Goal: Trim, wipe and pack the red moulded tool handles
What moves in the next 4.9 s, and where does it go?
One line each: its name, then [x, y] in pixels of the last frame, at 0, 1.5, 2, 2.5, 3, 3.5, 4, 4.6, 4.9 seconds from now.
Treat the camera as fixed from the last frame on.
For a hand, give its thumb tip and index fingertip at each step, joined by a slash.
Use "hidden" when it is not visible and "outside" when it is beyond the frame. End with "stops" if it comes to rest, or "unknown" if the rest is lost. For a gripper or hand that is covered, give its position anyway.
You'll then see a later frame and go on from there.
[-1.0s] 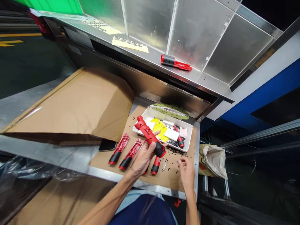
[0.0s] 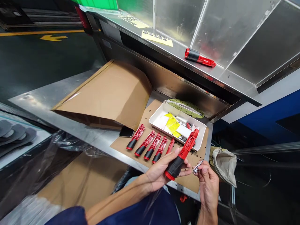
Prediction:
red handle with black grip: [182, 154] [191, 162] [192, 165] [192, 168] stops
metal nail clippers: [197, 167] [201, 191] [196, 188] [195, 193] [196, 193] [203, 196] [196, 192] [198, 193] [199, 194]
left hand: [182, 148]/[185, 155] [190, 156]/[195, 160] [193, 160]/[198, 156] [192, 166]/[197, 158] [195, 167]/[199, 160] [194, 163]/[200, 160] [196, 165]/[200, 161] [193, 162]/[199, 161] [194, 162]/[198, 166]
right hand: [203, 167]/[197, 172] [199, 198]/[207, 206] [191, 195]/[202, 200] [192, 201]/[203, 207] [191, 200]/[203, 206] [200, 202]/[211, 212] [192, 198]/[202, 205] [193, 199]/[204, 205] [195, 202]/[206, 210]

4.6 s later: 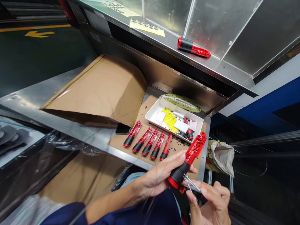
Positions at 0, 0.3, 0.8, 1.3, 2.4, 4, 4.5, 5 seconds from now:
red handle with black grip: [187, 161] [188, 161] [188, 163] [187, 166] [188, 171] hidden [199, 145] [156, 133]
metal nail clippers: [191, 184] [193, 184] [191, 185] [193, 187] [192, 189] hidden [180, 158] [180, 158]
left hand: [187, 154]/[194, 154] [188, 154]/[193, 158] [189, 160]/[192, 161] [189, 162]/[194, 160] [191, 169]/[193, 167] unknown
right hand: [188, 190]/[198, 195] [190, 192]/[200, 200] [188, 193]/[199, 198] [189, 197]/[200, 202] [191, 203]/[199, 208] unknown

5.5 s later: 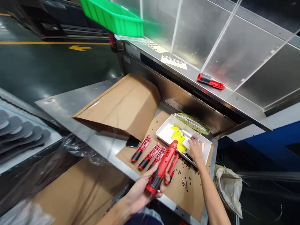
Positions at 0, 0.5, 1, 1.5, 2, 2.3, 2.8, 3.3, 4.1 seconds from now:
red handle with black grip: [163, 167] [171, 170] [171, 182] [174, 181] [174, 181] [175, 180] [176, 178] [178, 183] [176, 179]
white sponge block: [187, 144] [197, 151] [179, 170] [180, 171] [192, 162] [200, 157] [198, 159] [196, 161] [190, 168]
left hand: [163, 165]/[168, 172] [172, 166]/[165, 183] [172, 169]/[175, 183] [167, 167]/[181, 179] [169, 167]/[180, 182] [171, 172]/[166, 193] [178, 189]/[176, 168] [181, 198]/[183, 174] [173, 191]/[176, 170]
right hand: [189, 146]/[189, 140] [187, 165]/[188, 151] [184, 177]/[182, 162] [181, 183]/[180, 167] [186, 178]/[185, 164] [191, 174]/[192, 160] [195, 170]/[195, 157] [194, 175]/[192, 162] [190, 179]/[188, 165]

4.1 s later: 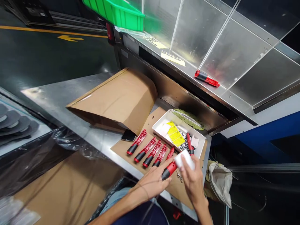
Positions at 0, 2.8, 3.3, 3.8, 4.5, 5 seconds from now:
red handle with black grip: [145, 150] [141, 155] [144, 150] stops
red handle with black grip: [152, 154] [152, 154] [152, 154] [148, 155] [142, 160] [148, 156]
white sponge block: [185, 161] [185, 176] [183, 177] [184, 177] [185, 178] [186, 179]
left hand: [169, 178]/[171, 161] [136, 165]/[147, 165] [144, 156]/[141, 148] [146, 159]/[147, 162] [140, 170]/[140, 181] [139, 150]/[134, 145]
right hand: [184, 167]/[182, 155] [187, 177]/[187, 167] [184, 177]/[186, 166] unknown

